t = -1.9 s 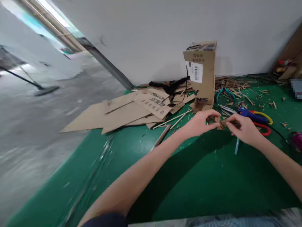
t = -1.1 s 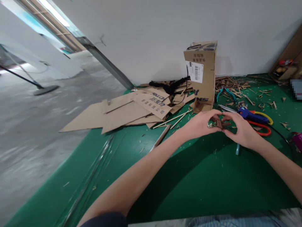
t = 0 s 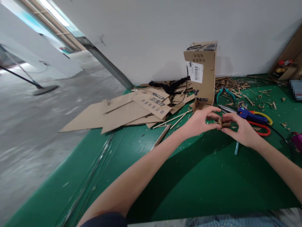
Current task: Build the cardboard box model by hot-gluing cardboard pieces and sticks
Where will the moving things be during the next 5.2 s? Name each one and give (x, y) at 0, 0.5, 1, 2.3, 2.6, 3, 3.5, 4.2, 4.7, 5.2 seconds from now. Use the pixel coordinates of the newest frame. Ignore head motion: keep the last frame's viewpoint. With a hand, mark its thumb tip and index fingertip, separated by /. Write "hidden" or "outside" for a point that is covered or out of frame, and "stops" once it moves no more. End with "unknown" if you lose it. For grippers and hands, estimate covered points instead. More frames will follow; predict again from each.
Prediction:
small printed cardboard piece with stick: (224, 123) (223, 124) (223, 124) (230, 120) (229, 121) (230, 122) (227, 123) (223, 117) (224, 120) (224, 120)
plain cardboard rectangle with hole: (220, 122) (220, 123) (220, 124) (219, 137) (220, 141) stops
left hand: (221, 127)/(222, 112) (219, 127)/(224, 112) (221, 127)/(226, 115) (218, 137)/(222, 131) (218, 140)/(221, 133) (218, 125)/(218, 121) (227, 129)/(226, 117) (220, 116)/(221, 106) (221, 119)/(222, 109) (222, 120)/(223, 110)
right hand: (222, 129)/(222, 118) (222, 128)/(223, 117) (224, 126)/(220, 122) (233, 117)/(233, 114) (233, 118)/(231, 114) (231, 117)/(230, 114) (226, 119)/(227, 117) (225, 126)/(224, 114) (225, 125)/(221, 118) (224, 127)/(221, 119)

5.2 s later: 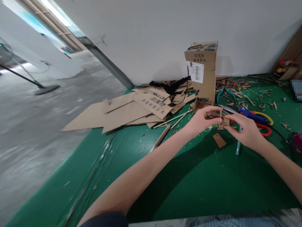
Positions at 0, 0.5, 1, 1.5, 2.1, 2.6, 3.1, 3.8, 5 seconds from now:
blue hot glue gun: (247, 114) (245, 114) (246, 115) (242, 115) (246, 113) (244, 123) (240, 126) (245, 118) (237, 124)
small printed cardboard piece with stick: (225, 120) (216, 111) (210, 103) (208, 102) (215, 107) (222, 115) (223, 117) (220, 113) (215, 106)
left hand: (223, 120)/(223, 110) (215, 115)/(212, 105) (211, 108)/(209, 98) (209, 107)/(206, 97) (214, 112)/(213, 102) (219, 120)/(222, 110) (220, 121)/(223, 110) (218, 117)/(218, 108) (214, 110)/(212, 102)
right hand: (225, 127)/(222, 119) (247, 117)/(239, 103) (251, 119)/(251, 116) (244, 118)/(245, 109) (237, 117)/(243, 112) (232, 126)/(237, 114) (235, 126)/(236, 117) (235, 120)/(240, 115) (229, 127)/(236, 126)

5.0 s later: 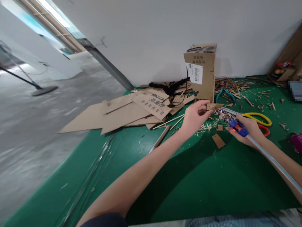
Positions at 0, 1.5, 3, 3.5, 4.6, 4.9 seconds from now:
blue hot glue gun: (235, 125) (236, 125) (238, 122) (238, 122) (242, 118) (242, 118)
left hand: (213, 111)/(211, 103) (212, 110)/(211, 102) (211, 109)/(209, 100) (210, 107)/(208, 98) (206, 108)/(214, 101) (206, 108)/(214, 101)
right hand: (228, 128)/(235, 127) (230, 128)/(236, 126) (229, 124)/(237, 125) (228, 125)/(236, 124) (229, 121)/(235, 130) (229, 122)/(236, 131)

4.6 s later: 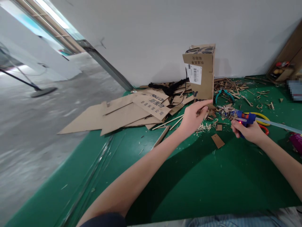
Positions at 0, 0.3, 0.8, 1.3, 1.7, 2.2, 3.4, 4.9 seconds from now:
left hand: (206, 108)/(213, 102) (205, 108)/(213, 101) (204, 106)/(212, 100) (203, 105)/(211, 100) (203, 105)/(210, 100) (205, 107)/(212, 100) (207, 109)/(211, 105) (209, 111)/(216, 108)

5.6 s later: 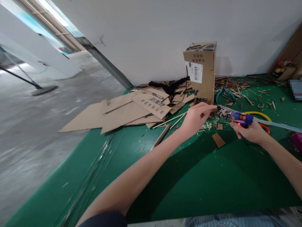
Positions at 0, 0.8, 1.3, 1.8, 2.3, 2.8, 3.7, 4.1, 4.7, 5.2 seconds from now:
blue hot glue gun: (240, 119) (240, 118) (240, 118) (240, 118) (239, 118) (239, 119) (239, 120) (239, 120) (240, 119) (245, 114)
small printed cardboard piece with stick: (213, 111) (213, 111) (212, 111) (211, 109) (211, 109) (211, 108) (210, 107) (210, 106) (207, 105) (202, 101)
left hand: (209, 110)/(217, 108) (209, 109)/(217, 107) (208, 108)/(215, 106) (207, 107)/(212, 104) (208, 107)/(212, 104) (207, 107)/(212, 103) (205, 105)/(210, 102) (205, 105)/(209, 101) (203, 103)/(205, 99) (198, 100)/(197, 96)
right hand: (227, 125)/(236, 133) (228, 125)/(235, 131) (227, 124)/(235, 131) (227, 126)/(233, 129) (227, 125)/(233, 129) (226, 126)/(234, 131) (226, 126)/(234, 130) (226, 127)/(234, 131) (227, 124)/(231, 127) (232, 116)/(235, 120)

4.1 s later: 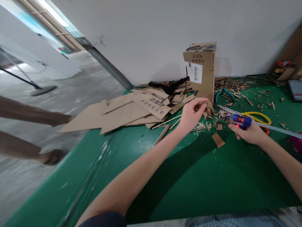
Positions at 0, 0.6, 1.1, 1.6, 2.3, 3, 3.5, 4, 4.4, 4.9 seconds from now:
blue hot glue gun: (239, 120) (239, 119) (244, 114) (251, 110) (246, 112) (233, 119) (229, 123) (228, 125) (230, 123) (237, 117)
small printed cardboard piece with stick: (209, 107) (206, 105) (202, 101) (202, 100) (200, 100) (197, 105) (198, 109) stops
left hand: (205, 105)/(209, 102) (202, 103)/(205, 100) (197, 100)/(196, 96) (200, 101)/(197, 97) (200, 103)/(193, 102) (197, 107)/(194, 104) (198, 109)/(196, 108) (199, 111)/(196, 108) (198, 113)/(197, 109) (198, 113)/(197, 110)
right hand: (226, 127)/(233, 132) (226, 124)/(230, 127) (232, 116)/(234, 120) (238, 110)/(238, 116) (233, 113)/(236, 119) (226, 123)/(232, 121) (229, 129)/(230, 122) (231, 129)/(229, 123) (233, 127)/(231, 121) (239, 121)/(241, 115)

